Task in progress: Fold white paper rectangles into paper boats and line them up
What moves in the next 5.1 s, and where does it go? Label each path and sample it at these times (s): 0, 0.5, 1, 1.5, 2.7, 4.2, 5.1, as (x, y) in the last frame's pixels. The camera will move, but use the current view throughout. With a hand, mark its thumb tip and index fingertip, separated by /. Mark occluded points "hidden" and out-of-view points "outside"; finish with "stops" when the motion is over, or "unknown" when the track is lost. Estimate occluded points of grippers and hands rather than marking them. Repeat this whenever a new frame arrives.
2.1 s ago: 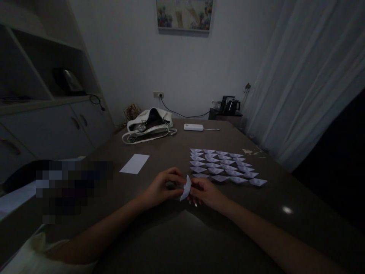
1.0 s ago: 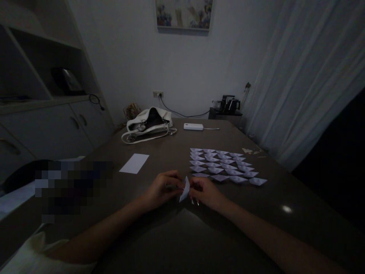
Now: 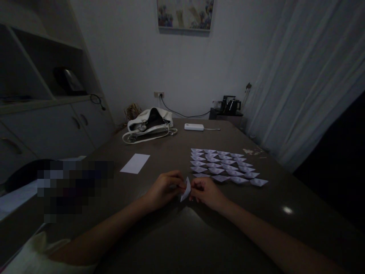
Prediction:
white paper boat: (186, 190) (187, 184) (186, 185) (188, 185) (188, 185) (180, 151) (186, 148)
left hand: (184, 189)/(186, 192) (184, 185)/(184, 184) (184, 186)/(184, 181) (182, 184)/(187, 180) (184, 178)/(186, 180) (175, 153)/(176, 154) (179, 148)/(182, 149)
right hand: (184, 190)/(189, 194) (188, 185)/(188, 185) (184, 189)/(186, 187) (188, 185)/(188, 187) (187, 184)/(188, 187) (187, 183)/(186, 193) (186, 184)/(186, 194)

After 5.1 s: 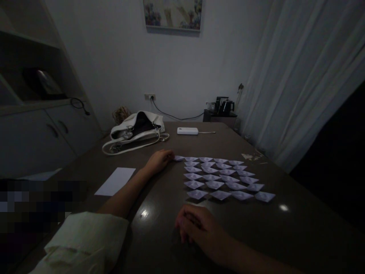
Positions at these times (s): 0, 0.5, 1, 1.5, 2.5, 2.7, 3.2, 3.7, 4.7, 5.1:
white paper rectangle: (116, 181) (116, 181) (116, 181) (116, 181) (121, 179) (122, 177) (116, 173) (119, 174) (115, 173) (128, 162)
left hand: (170, 159)/(174, 159) (172, 159)/(174, 157) (170, 154)/(172, 154) (139, 171)/(138, 168) (123, 185)/(116, 179) (121, 184)/(118, 178) (115, 180)/(122, 170) (125, 187)/(124, 179) (125, 182)/(119, 180) (128, 175)/(135, 166)
right hand: (176, 217)/(178, 230) (177, 217)/(178, 231) (177, 217)/(178, 233) (177, 222)/(179, 238) (174, 226)/(177, 243) stops

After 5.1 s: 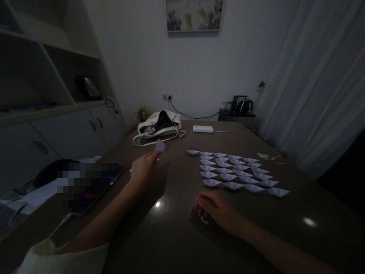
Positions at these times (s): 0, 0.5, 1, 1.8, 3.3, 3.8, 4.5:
white paper rectangle: (159, 148) (195, 172) (195, 182) (196, 187) (196, 209) (197, 198) (198, 197)
left hand: (157, 159)/(162, 154) (187, 175)/(194, 172) (189, 180)/(191, 165) (189, 181)/(187, 179) (196, 193)/(199, 185) (195, 190)/(195, 186) (195, 189)/(193, 188)
right hand: (194, 197)/(196, 211) (203, 185)/(202, 185) (203, 184)/(207, 189) (206, 184)/(205, 181) (196, 197)/(198, 199) (200, 189)/(204, 191) (201, 187)/(204, 192)

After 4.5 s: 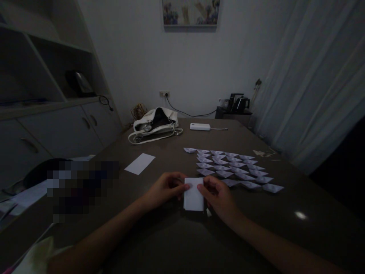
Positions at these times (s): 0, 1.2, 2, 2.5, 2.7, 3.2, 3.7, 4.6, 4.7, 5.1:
white paper rectangle: (194, 195) (195, 193) (197, 190) (196, 194) (195, 195) (194, 201) (192, 197) (185, 210) stops
left hand: (191, 187)/(190, 185) (192, 190)/(188, 189) (194, 199)/(191, 192) (191, 184)/(187, 188) (191, 184)/(185, 190) (191, 188)/(184, 193) (188, 185)/(181, 189) (181, 197)/(178, 200) stops
right hand: (198, 185)/(200, 189) (199, 184)/(203, 189) (202, 181)/(208, 187) (199, 184)/(205, 189) (199, 185)/(204, 190) (201, 183)/(205, 192) (199, 184)/(202, 194) (198, 199)/(197, 201) (198, 199)/(198, 202) (197, 209)/(199, 204)

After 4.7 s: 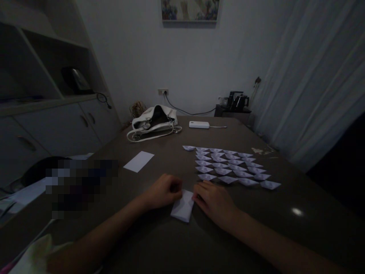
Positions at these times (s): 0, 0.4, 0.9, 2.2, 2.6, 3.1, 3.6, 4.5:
white paper rectangle: (183, 206) (183, 206) (184, 207) (183, 197) (186, 187) (190, 182) (191, 189) (189, 200)
left hand: (179, 194)/(176, 197) (180, 194)/(177, 197) (180, 193)/(177, 197) (181, 184)/(175, 186) (182, 175)/(175, 180) (186, 181)/(182, 180) (186, 184)/(189, 182) (191, 193)/(190, 197)
right hand: (196, 196)/(196, 198) (195, 205)/(197, 200) (191, 226)/(196, 200) (195, 195)/(198, 189) (195, 191)/(196, 196) (198, 184)/(198, 182) (198, 185)/(196, 182) (197, 189)/(191, 187)

